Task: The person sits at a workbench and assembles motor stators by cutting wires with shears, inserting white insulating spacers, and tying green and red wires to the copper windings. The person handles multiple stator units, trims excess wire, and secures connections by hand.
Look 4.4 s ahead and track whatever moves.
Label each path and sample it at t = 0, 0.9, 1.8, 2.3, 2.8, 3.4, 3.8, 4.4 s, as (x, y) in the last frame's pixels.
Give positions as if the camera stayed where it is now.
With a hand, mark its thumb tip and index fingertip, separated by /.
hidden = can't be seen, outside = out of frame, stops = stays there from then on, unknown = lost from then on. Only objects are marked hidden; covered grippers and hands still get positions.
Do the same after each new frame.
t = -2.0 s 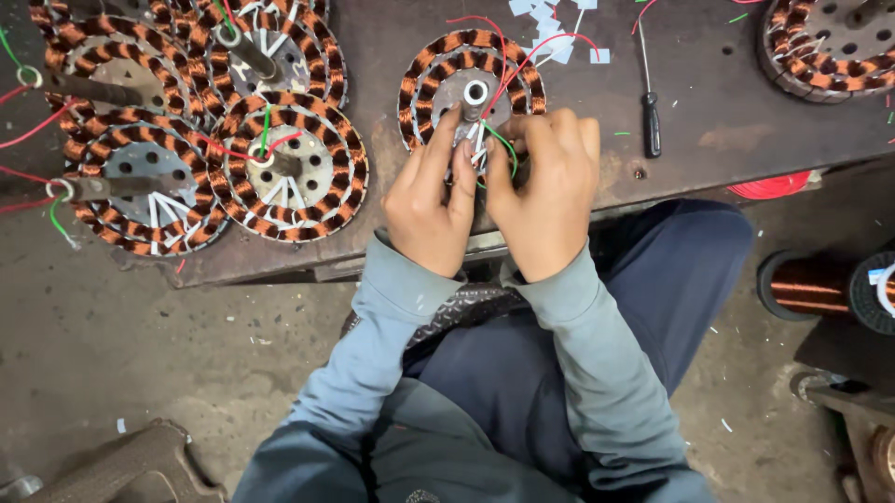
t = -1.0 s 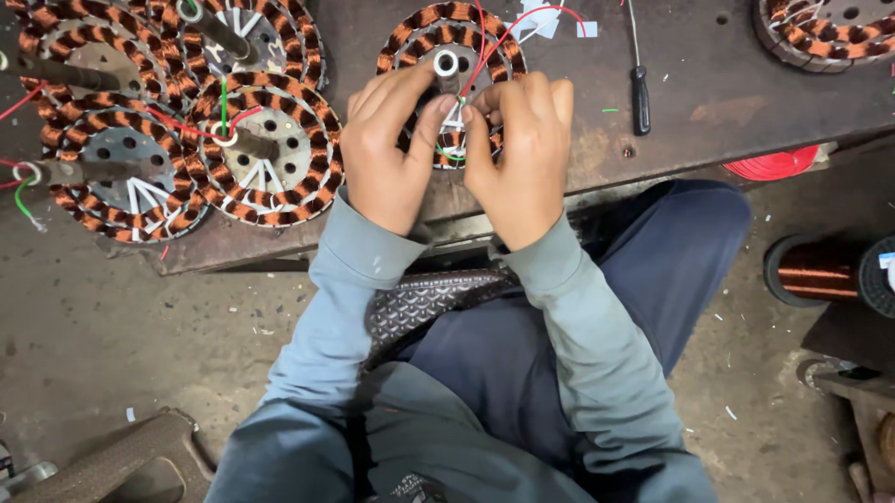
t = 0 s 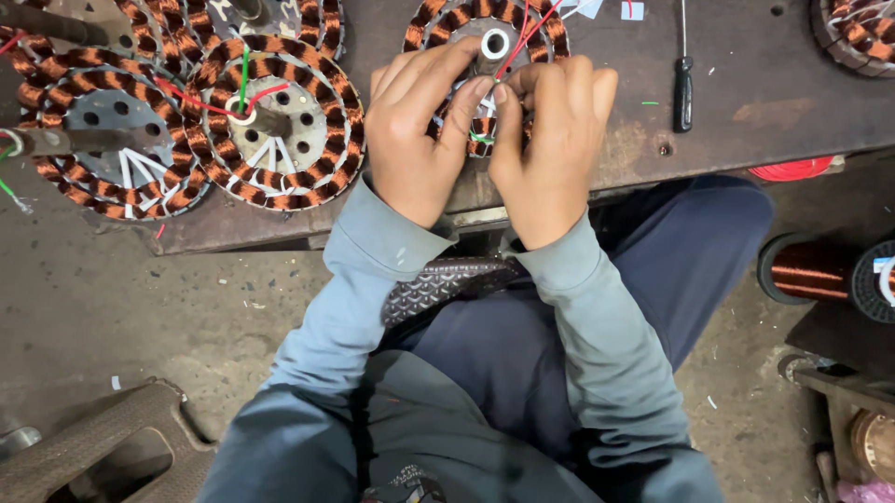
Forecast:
bunch of red and green lead wires: (510, 59) (511, 61) (512, 55) (514, 54) (512, 56) (510, 57) (513, 50) (517, 39)
right hand: (508, 95)/(519, 100) (509, 104)/(517, 99) (510, 95)/(519, 89) (499, 109)/(509, 90) (496, 103)/(509, 98) (497, 103)/(508, 96) (492, 94)/(505, 83) (494, 93)/(504, 76)

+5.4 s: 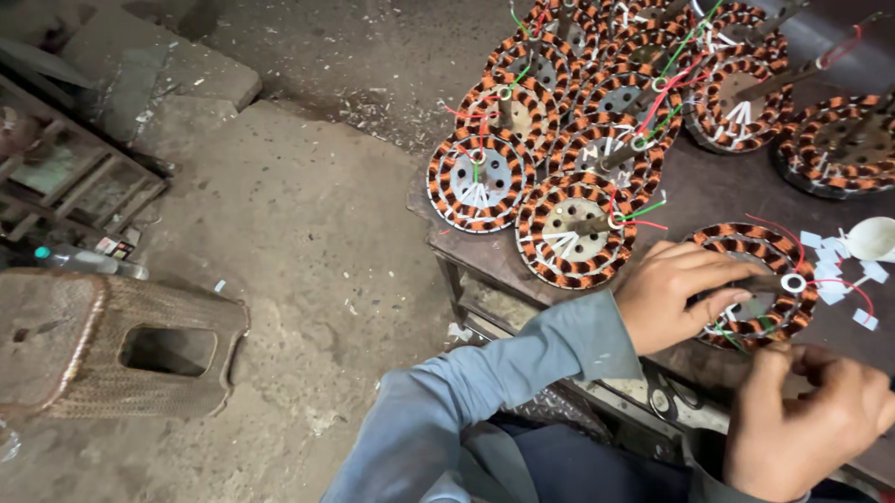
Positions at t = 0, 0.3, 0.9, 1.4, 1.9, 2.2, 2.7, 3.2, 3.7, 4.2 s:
bunch of red and green lead wires: (797, 296) (822, 340) (841, 300) (841, 300) (872, 313) (854, 310) (852, 311) (817, 313) (828, 319) (803, 336)
left hand: (740, 300)/(753, 275) (731, 292)/(756, 273) (735, 320)/(747, 278) (744, 309)/(749, 273) (737, 315)/(741, 282) (732, 317)/(744, 287) (745, 333)/(769, 293) (743, 326)/(755, 284) (751, 321)/(761, 280) (736, 330)/(780, 302)
right hand: (781, 366)/(790, 374) (851, 372)/(866, 381) (891, 386)/outside outside (791, 343)/(838, 331) (781, 337)/(850, 310) (780, 342)/(844, 309) (776, 338)/(814, 320) (782, 341)/(818, 339) (784, 352)/(800, 351)

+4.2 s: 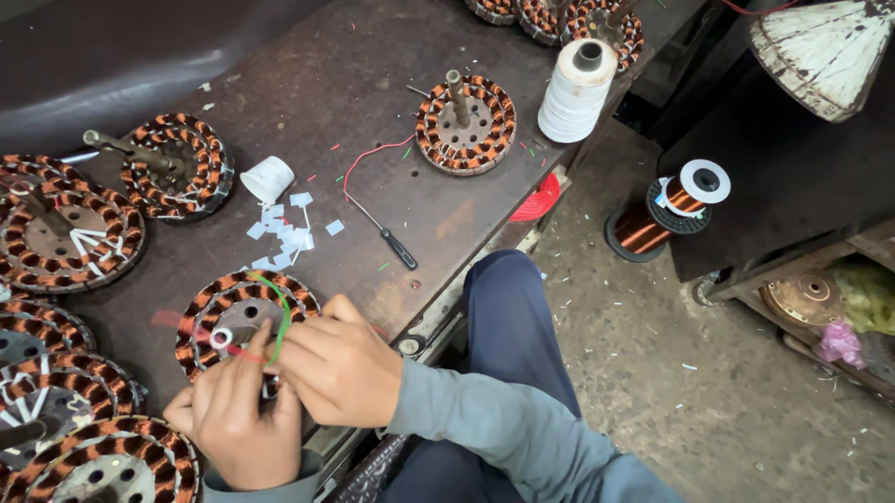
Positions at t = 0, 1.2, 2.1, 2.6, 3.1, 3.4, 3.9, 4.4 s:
bunch of red and green lead wires: (273, 352) (252, 374) (267, 384) (272, 405) (263, 407) (281, 389) (261, 410) (136, 394)
left hand: (284, 366)/(262, 330) (249, 375)/(245, 354) (262, 385)/(255, 371) (279, 395)/(263, 384) (300, 405)/(244, 383) (299, 410)/(271, 377) (281, 400)/(270, 390) (174, 391)/(172, 379)
right hand: (280, 374)/(280, 364) (276, 380)/(267, 354) (282, 384)/(265, 360) (277, 400)/(261, 382) (296, 392)/(273, 380) (309, 386)/(301, 374) (422, 425)/(431, 383) outside

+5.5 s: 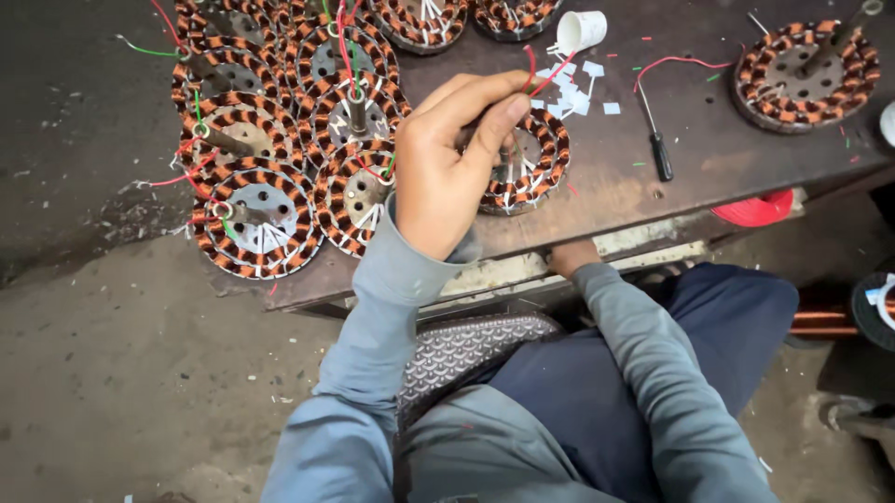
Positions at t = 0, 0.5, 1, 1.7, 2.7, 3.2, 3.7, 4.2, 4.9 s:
bunch of red and green lead wires: (531, 87) (531, 51) hidden hidden hidden hidden hidden hidden (538, 183)
large metal shears: (538, 265) (537, 276) (536, 270) (591, 278) hidden hidden hidden (611, 271) (591, 252)
left hand: (521, 101)/(526, 78) (515, 73)/(515, 52) unknown
right hand: (548, 263)/(548, 244) (550, 284)/(549, 262) (529, 279)/(534, 245) (601, 287)/(607, 271) (528, 235)/(548, 186) (496, 220)/(515, 182) (489, 223)/(509, 193) (585, 280)/(612, 254) (563, 293)/(588, 274)

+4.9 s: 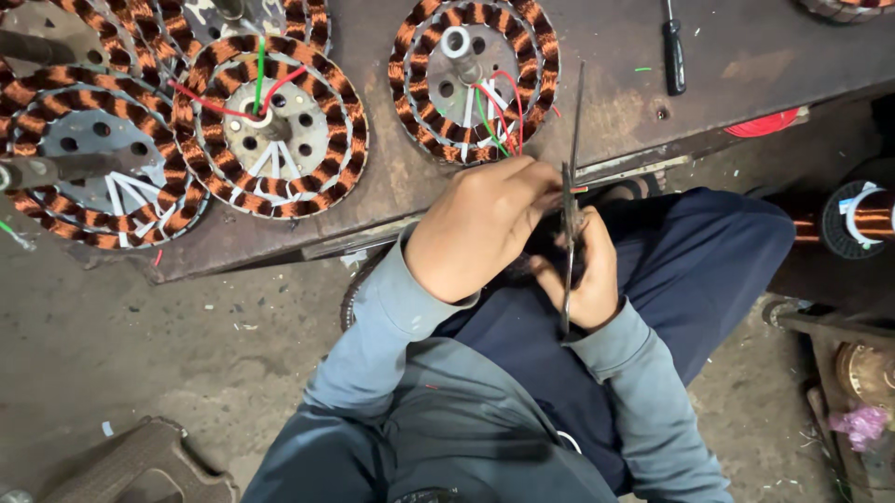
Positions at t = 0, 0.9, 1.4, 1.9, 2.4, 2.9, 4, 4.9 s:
bunch of red and green lead wires: (512, 140) (518, 130) (488, 111) (485, 100) (487, 140) (495, 137) (474, 127) (479, 136)
large metal shears: (571, 210) (593, 219) (557, 237) (517, 263) (502, 210) (509, 196) (482, 237) (482, 237)
left hand: (540, 206)/(552, 184) (563, 199)/(565, 179) (504, 159)/(507, 141) (496, 151)/(496, 119) (485, 180)/(487, 162) (497, 182)/(505, 167) (483, 174)/(494, 158) (498, 178)/(502, 164)
right hand: (536, 262)/(566, 241) (543, 272)/(572, 223) (544, 283)/(562, 252) (526, 304)/(536, 275) (520, 236)/(524, 203) (518, 206)/(526, 187) (513, 174)/(519, 151) (550, 176)/(541, 150)

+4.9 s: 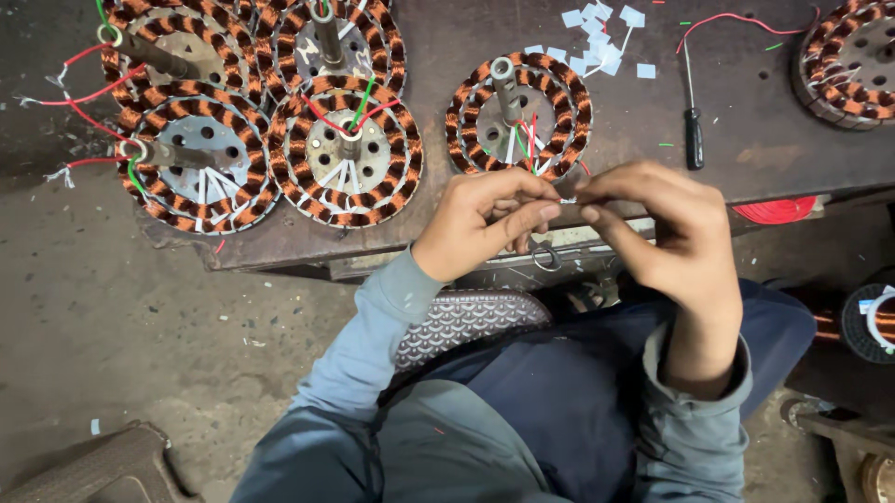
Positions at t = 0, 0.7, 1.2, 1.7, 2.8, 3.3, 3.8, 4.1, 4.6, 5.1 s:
bunch of red and green lead wires: (537, 175) (536, 181) (532, 184) (535, 189) (530, 191) (531, 190) (528, 194) (525, 194) stops
right hand: (597, 214)/(591, 190) (576, 208)/(586, 197) (572, 221)/(579, 203) (578, 219)/(588, 211) (550, 227)/(565, 214) (580, 219)/(596, 211) (573, 225)/(564, 227) (581, 237)/(589, 219) (568, 231)/(578, 222) (565, 225)/(590, 205)

